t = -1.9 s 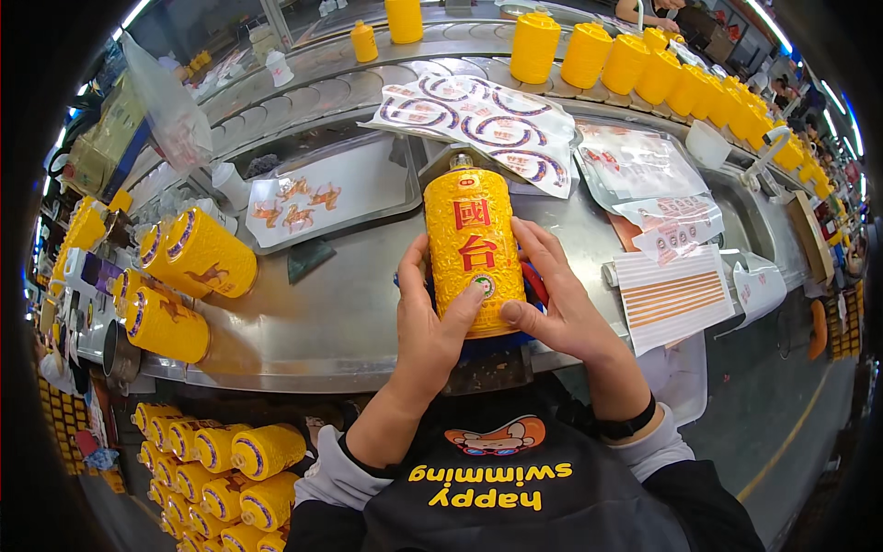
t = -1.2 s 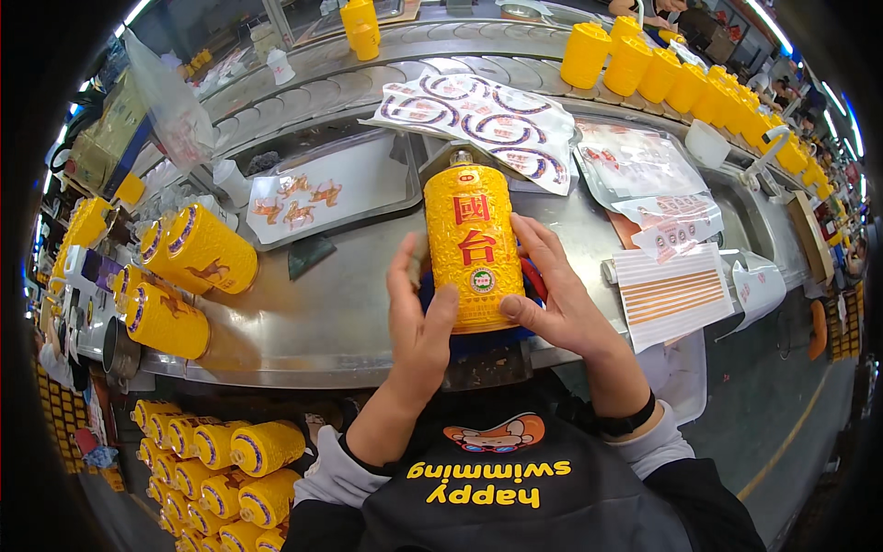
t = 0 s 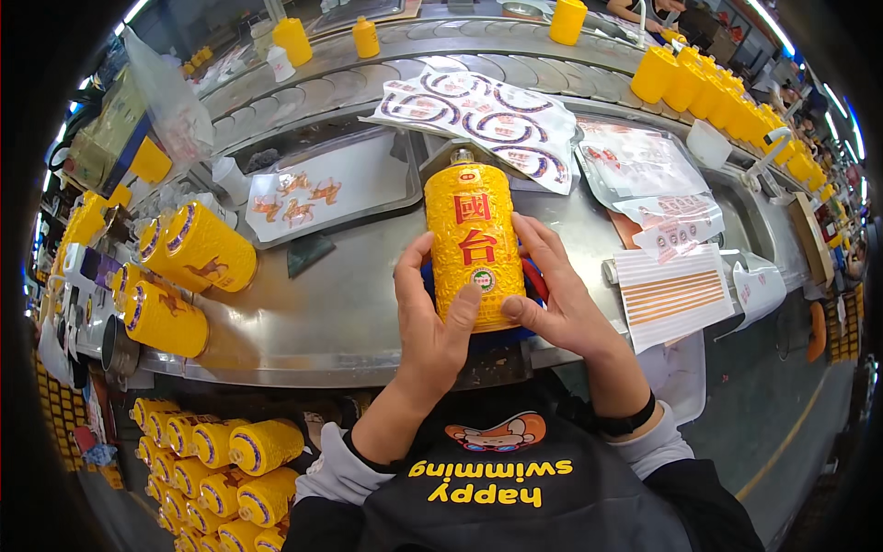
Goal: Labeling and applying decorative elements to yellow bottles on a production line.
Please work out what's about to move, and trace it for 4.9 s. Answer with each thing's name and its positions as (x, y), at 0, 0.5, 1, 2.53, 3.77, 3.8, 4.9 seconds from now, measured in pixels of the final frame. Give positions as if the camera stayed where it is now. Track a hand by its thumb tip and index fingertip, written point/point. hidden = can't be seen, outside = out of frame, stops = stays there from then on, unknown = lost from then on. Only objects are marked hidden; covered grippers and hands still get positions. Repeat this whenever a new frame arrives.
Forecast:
red squeegee: (534, 279) (563, 249) (539, 243) (537, 297) (551, 294) (549, 295) (563, 281)
left hand: (472, 285)/(431, 239) (485, 287)/(434, 239) (493, 329)/(431, 256) (476, 331)/(433, 274) (493, 321)/(507, 280) (493, 321)/(503, 280) (480, 332)/(433, 266)
right hand: (500, 307)/(517, 218) (549, 247)/(556, 209) (524, 233)/(538, 210) (530, 276)/(533, 272) (542, 277)/(545, 268) (541, 278)/(544, 268) (560, 264)/(561, 253)

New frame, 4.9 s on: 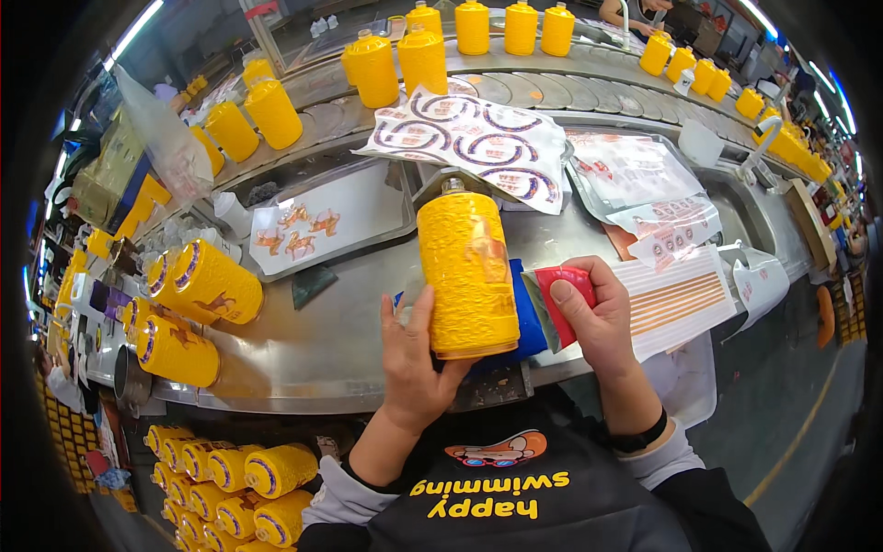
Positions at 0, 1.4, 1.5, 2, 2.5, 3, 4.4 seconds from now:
yellow bottle with red characters and horse decal: (466, 273) (464, 276) (468, 273) (408, 306) (206, 355) (210, 346) (210, 346)
red squeegee: (559, 301) (535, 304) hidden hidden hidden (632, 314) hidden
left hand: (481, 355)/(432, 294) (408, 207)/(441, 213) (423, 182)/(466, 198) (318, 229)/(354, 222) (165, 322)/(158, 329) (170, 301)/(135, 301) (393, 360)/(400, 359)
right hand: (555, 285)/(556, 274) (503, 356)/(522, 266) (503, 366)/(519, 271) (497, 369)/(485, 307) (497, 332)/(476, 298) (630, 335)/(615, 318) (517, 35)/(516, 24)

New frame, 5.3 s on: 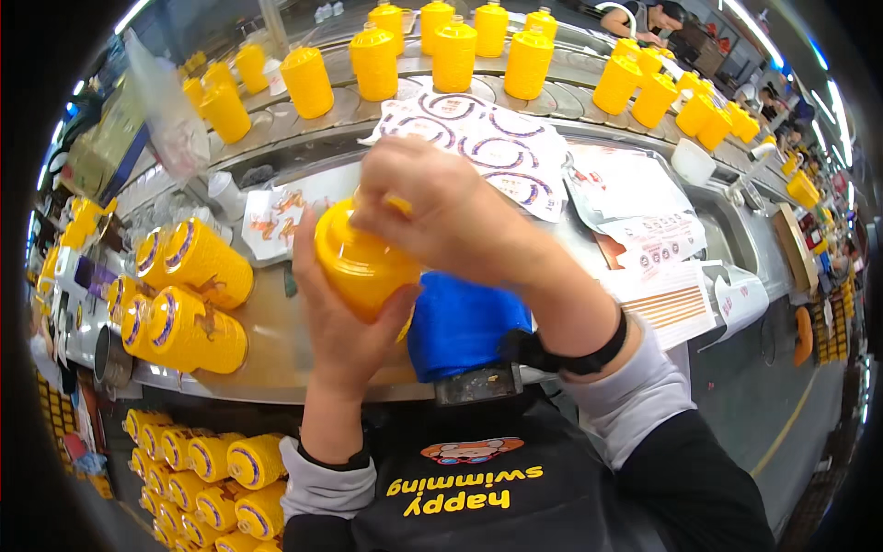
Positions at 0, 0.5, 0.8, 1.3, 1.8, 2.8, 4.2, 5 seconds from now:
plain yellow bottle: (370, 265) (345, 306) (342, 311) (341, 301) (346, 313) (343, 325) (354, 317) (354, 317)
curved purple decal strip: hidden hidden hidden hidden (450, 157) (333, 328) (363, 331) (361, 331)
left hand: (421, 289)/(314, 214) (365, 350)/(278, 290) (363, 359)/(275, 298) (367, 354)/(288, 280) (344, 284)/(331, 251) (274, 315)/(307, 273) (341, 326)/(316, 277) (313, 309)/(309, 276)
right hand: (360, 214)/(379, 198) (547, 145)/(529, 142) (542, 148)/(528, 145) (526, 125)/(524, 124) (470, 144)/(471, 140) (399, 321)/(377, 322) (380, 320)/(381, 246) (375, 330)/(373, 246)

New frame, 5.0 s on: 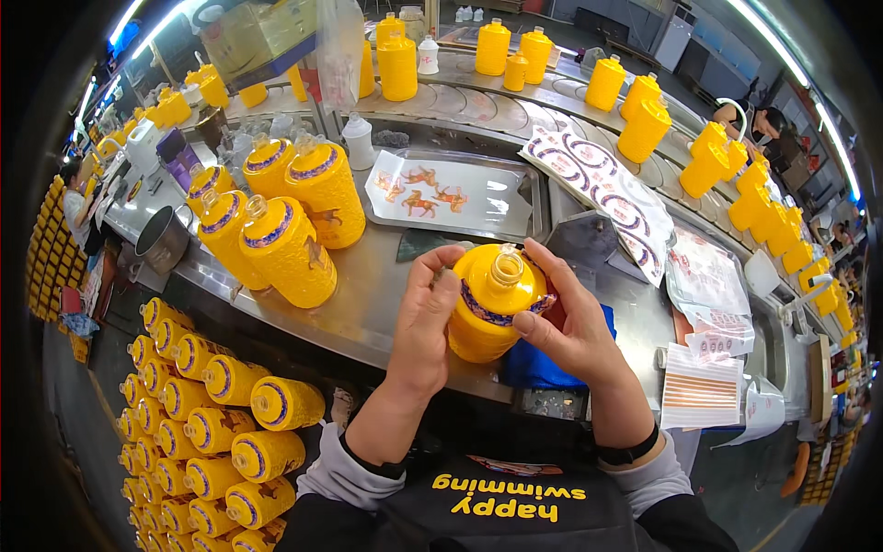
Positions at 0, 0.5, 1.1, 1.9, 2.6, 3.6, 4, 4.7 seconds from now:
left hand: (461, 280)/(458, 249) (459, 277)/(461, 249) (486, 302)/(467, 248) (460, 279)/(469, 249) (483, 301)/(468, 249) (496, 356)/(491, 353) (491, 357)/(488, 354) (475, 341)/(465, 335)
right hand: (516, 320)/(526, 248) (518, 317)/(527, 248) (516, 320)/(523, 249) (513, 318)/(525, 247) (516, 320)/(526, 247) (522, 314)/(528, 260) (514, 335)/(531, 261) (549, 311)/(558, 297)

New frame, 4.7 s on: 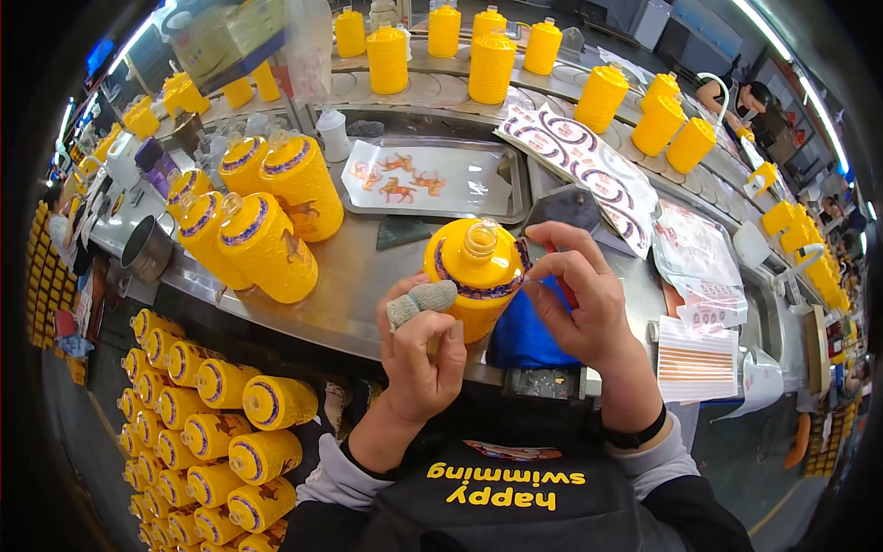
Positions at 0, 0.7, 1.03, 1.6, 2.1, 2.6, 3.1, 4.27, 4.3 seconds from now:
red squeegee: (567, 290) (565, 281) (588, 271) (565, 256) (563, 274) (561, 291) (568, 258) (549, 268) (551, 267)
left hand: (457, 323)/(446, 317) (481, 330)/(475, 318) (495, 340)/(499, 329) (489, 331)/(480, 304) (486, 351)/(489, 330) (454, 308)/(445, 285) (485, 321)/(497, 304) (477, 295)/(437, 247) (477, 295)/(438, 246)
right hand: (531, 288)/(539, 272) (523, 295)/(525, 257) (559, 267)/(556, 239) (542, 295)/(541, 280) (553, 264)/(555, 244) (523, 303)/(531, 283) (545, 285)/(536, 277) (514, 273)/(517, 239) (515, 272)/(518, 243)

